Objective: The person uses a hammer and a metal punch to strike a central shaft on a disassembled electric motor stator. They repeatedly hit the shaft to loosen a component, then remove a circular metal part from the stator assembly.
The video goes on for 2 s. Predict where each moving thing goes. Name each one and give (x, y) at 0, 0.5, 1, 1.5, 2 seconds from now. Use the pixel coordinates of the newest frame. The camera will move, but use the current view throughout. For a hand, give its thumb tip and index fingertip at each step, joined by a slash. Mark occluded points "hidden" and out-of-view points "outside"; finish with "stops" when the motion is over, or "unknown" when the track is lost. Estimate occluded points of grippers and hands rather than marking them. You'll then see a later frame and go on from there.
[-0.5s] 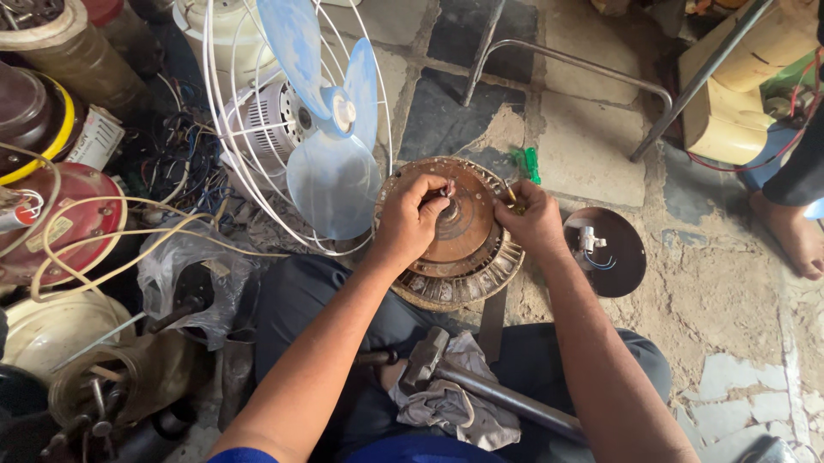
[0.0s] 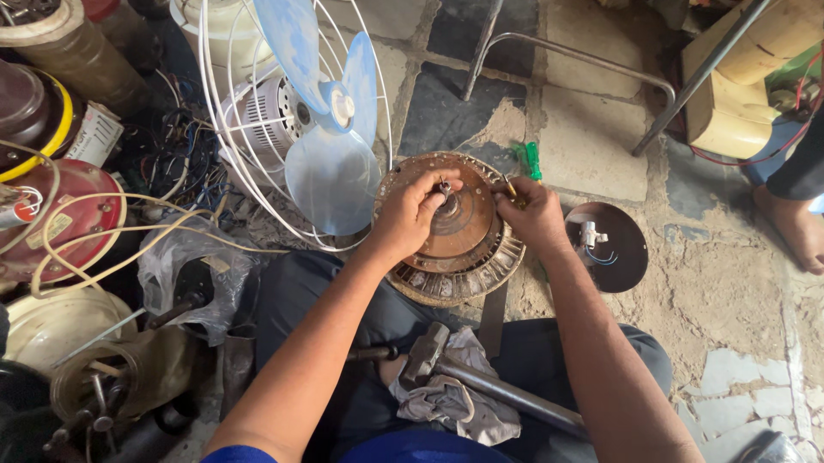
small yellow-shaft screwdriver: (512, 192) (512, 192) (512, 195) (530, 205) (498, 270)
left hand: (445, 196)/(455, 173) (460, 195)/(436, 182) (455, 199)/(452, 183) (457, 196)/(447, 182) (474, 209)/(448, 140)
right hand: (498, 197)/(497, 189) (497, 200)/(504, 198) (495, 201)/(501, 198) (508, 205)/(512, 197) (476, 269)/(474, 264)

